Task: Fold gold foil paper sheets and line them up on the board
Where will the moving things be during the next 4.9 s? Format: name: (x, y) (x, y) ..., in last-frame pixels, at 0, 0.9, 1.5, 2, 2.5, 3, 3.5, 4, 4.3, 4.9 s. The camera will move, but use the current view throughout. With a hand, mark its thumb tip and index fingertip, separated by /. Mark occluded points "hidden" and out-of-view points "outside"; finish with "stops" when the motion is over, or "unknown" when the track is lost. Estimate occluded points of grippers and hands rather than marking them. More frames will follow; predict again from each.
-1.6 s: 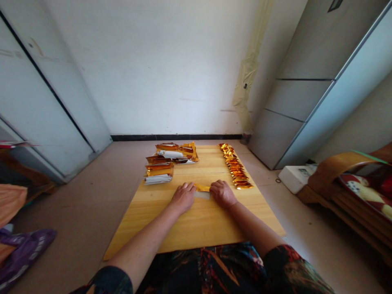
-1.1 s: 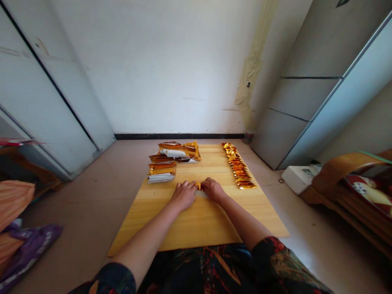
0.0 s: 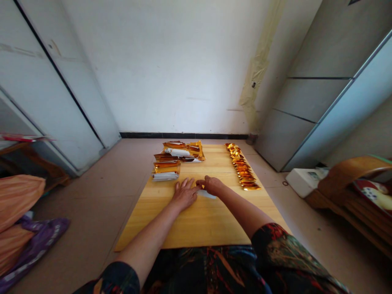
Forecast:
left hand: (194, 194)/(201, 186) (200, 190)/(203, 191) (198, 191)/(204, 190) (198, 192)/(204, 190) (198, 192)/(204, 189) (201, 195)/(209, 191) (205, 197)/(209, 192) (206, 194)/(207, 193) (204, 196)/(207, 193) (209, 198)/(209, 198)
right hand: (203, 187)/(197, 184) (218, 193)/(213, 192) (213, 189)/(211, 190) (212, 188)/(209, 188) (226, 188)/(218, 188) unknown

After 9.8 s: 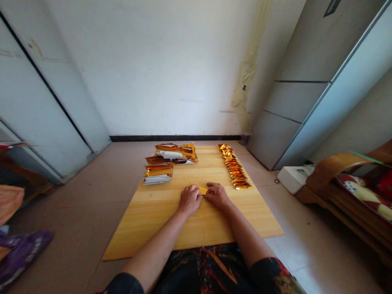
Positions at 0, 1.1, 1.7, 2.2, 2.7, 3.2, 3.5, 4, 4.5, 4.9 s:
left hand: (199, 195)/(201, 196) (199, 195)/(200, 194) (199, 196)/(200, 195) (199, 195)/(200, 195) (198, 196)/(202, 196) (195, 199)/(198, 201) (194, 202)/(197, 200) stops
right hand: (206, 195)/(205, 196) (208, 194)/(206, 195) (211, 195)/(206, 194) (207, 196)/(206, 194) (211, 193)/(205, 193) (202, 205)/(197, 206) (197, 206)/(195, 205) (199, 202)/(198, 204) (199, 204)/(199, 203) (197, 201)/(197, 201)

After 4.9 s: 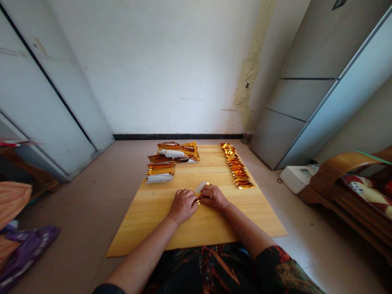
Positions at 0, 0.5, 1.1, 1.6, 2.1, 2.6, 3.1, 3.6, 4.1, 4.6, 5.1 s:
right hand: (199, 200)/(199, 200) (204, 198)/(201, 196) (199, 198)/(200, 198) (202, 194)/(202, 198) (201, 194)/(202, 197) (201, 195)/(202, 197) (202, 194)/(202, 197) (202, 194)/(203, 197) (204, 195)/(203, 196) (201, 197)/(201, 195) (207, 197)/(202, 192)

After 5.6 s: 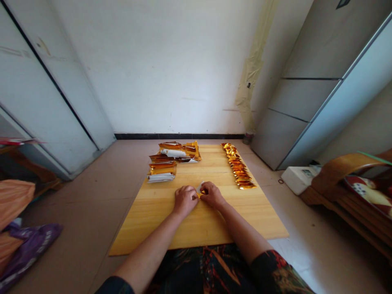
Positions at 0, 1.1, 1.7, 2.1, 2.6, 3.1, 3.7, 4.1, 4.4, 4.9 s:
right hand: (203, 196)/(202, 193) (203, 196)/(202, 193) (203, 193)/(201, 191) (200, 197)/(200, 193) (209, 194)/(205, 192) (208, 203)/(207, 201) (207, 203)/(207, 204) (206, 199)/(208, 203) (207, 200)/(207, 201) (210, 197)/(209, 198)

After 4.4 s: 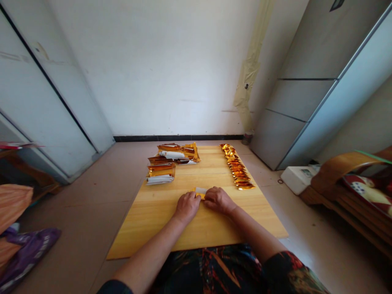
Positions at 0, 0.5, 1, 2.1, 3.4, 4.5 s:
right hand: (206, 201)/(206, 202) (209, 198)/(208, 199) (207, 194)/(208, 196) stops

